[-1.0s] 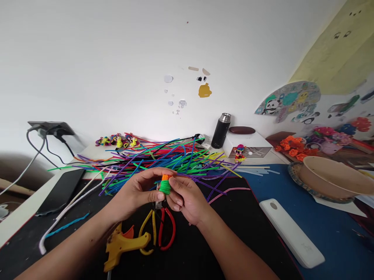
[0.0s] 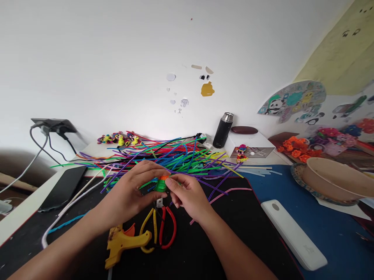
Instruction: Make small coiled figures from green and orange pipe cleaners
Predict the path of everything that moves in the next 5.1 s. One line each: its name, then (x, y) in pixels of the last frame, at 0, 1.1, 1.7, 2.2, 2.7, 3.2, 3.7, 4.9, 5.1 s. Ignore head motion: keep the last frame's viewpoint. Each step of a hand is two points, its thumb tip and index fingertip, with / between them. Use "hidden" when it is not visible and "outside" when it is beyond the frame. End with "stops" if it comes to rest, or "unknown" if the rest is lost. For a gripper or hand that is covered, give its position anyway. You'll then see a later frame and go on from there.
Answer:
left hand: (165, 191)/(170, 177) (167, 190)/(166, 174) (166, 193)/(168, 176) (167, 196)/(174, 178) (169, 193)/(170, 174) (167, 189)/(169, 179) (170, 194)/(173, 177) (174, 195)/(176, 169) (172, 191)/(177, 174)
right hand: (165, 178)/(163, 186) (168, 175)/(169, 188) (168, 177)/(171, 189) (171, 178)/(162, 193) (165, 178)/(164, 189) (165, 177)/(166, 193) (169, 178)/(165, 192) (169, 176)/(173, 189) (168, 176)/(171, 189)

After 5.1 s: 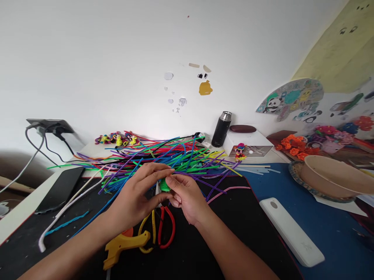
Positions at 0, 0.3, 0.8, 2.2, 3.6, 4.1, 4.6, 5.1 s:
green and orange pipe cleaner coil: (165, 184) (164, 184) (165, 184) (167, 181) (159, 177) (161, 179) (164, 178) (166, 179)
left hand: (170, 191)/(175, 173) (169, 190)/(174, 173) (170, 194)/(174, 168) (167, 188)/(168, 178) (164, 176)/(162, 176) (166, 179)/(166, 175) (166, 178)/(167, 175) (165, 178)/(168, 172)
right hand: (166, 176)/(169, 189) (167, 175)/(171, 190) (167, 174)/(173, 191) (169, 174)/(171, 186) (168, 173)/(168, 176) (168, 175)/(169, 180) (169, 173)/(171, 180) (171, 170)/(175, 179)

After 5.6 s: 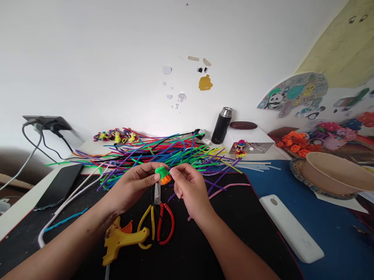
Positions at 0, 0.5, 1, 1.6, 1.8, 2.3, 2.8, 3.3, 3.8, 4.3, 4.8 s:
green and orange pipe cleaner coil: (163, 175) (147, 158) (141, 155) (125, 145) (126, 145) (137, 151) (140, 154) stops
yellow hot glue gun: (120, 239) (120, 239) (116, 240) (125, 218) (142, 184) (164, 172) (174, 165) stops
left hand: (161, 175)/(165, 167) (147, 159)/(149, 152) (141, 153)/(144, 152) (123, 144)/(130, 142) (125, 144)/(130, 141) (139, 154)/(141, 144) (142, 155)/(144, 147) (143, 158)/(144, 149) stops
right hand: (171, 166)/(173, 175) (153, 186)/(156, 188) (116, 267)/(126, 234) (127, 229)/(130, 213) (151, 189)/(149, 194) (160, 179)/(154, 187) (171, 169)/(166, 186) (171, 170)/(168, 189) (171, 169)/(170, 189) stops

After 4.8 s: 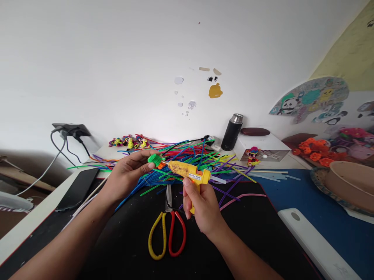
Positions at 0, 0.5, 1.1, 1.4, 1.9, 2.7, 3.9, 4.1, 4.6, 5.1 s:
green and orange pipe cleaner coil: (156, 161) (156, 160) (156, 161) (156, 161) (157, 162) (156, 160) (154, 159) (154, 160) (166, 171) (174, 177)
yellow hot glue gun: (190, 172) (189, 172) (190, 172) (190, 172) (190, 172) (190, 172) (134, 242) (129, 251) (136, 251) (136, 251)
left hand: (156, 164)/(157, 154) (154, 163)/(155, 152) (156, 163)/(157, 153) (156, 163)/(157, 154) (157, 164)/(157, 155) (157, 163)/(157, 154) (154, 160)/(157, 153) (154, 161)/(157, 155) (166, 171)/(166, 163) (174, 179)/(173, 172)
right hand: (184, 177)/(183, 199) (184, 176)/(184, 199) (184, 176)/(184, 199) (184, 176)/(184, 198) (184, 176)/(184, 197) (184, 177)/(183, 198) (134, 261)/(144, 234) (132, 261)/(141, 232) (172, 186)/(175, 177) (178, 184)/(181, 175)

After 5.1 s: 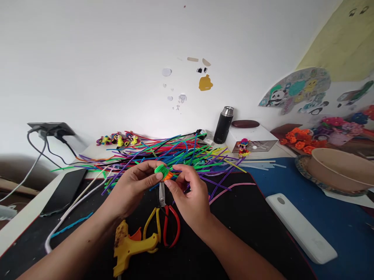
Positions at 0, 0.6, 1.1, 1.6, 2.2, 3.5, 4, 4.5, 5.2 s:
green and orange pipe cleaner coil: (164, 172) (165, 172) (164, 172) (165, 174) (165, 175) (165, 179) (165, 180) (165, 178) (163, 180)
left hand: (164, 174)/(163, 167) (165, 173)/(163, 168) (167, 174)/(163, 170) (168, 175)/(161, 174) (170, 175)/(161, 176) (166, 169)/(160, 178) (164, 169)/(161, 178) (165, 168)/(162, 178) (163, 183)/(169, 180)
right hand: (169, 179)/(172, 170) (168, 179)/(170, 172) (169, 179)/(169, 174) (168, 181)/(168, 175) (170, 180)/(169, 177) (167, 183)/(168, 180) stops

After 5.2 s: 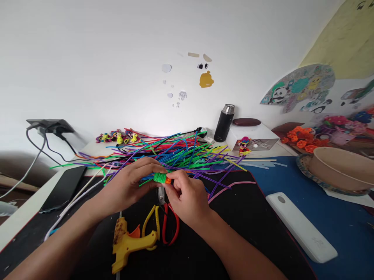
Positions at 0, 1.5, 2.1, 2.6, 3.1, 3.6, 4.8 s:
left hand: (162, 181)/(167, 178) (155, 181)/(163, 178) (156, 183)/(162, 178) (158, 182)/(165, 175) (159, 179)/(164, 167) (160, 180)/(164, 179) (159, 181)/(164, 180)

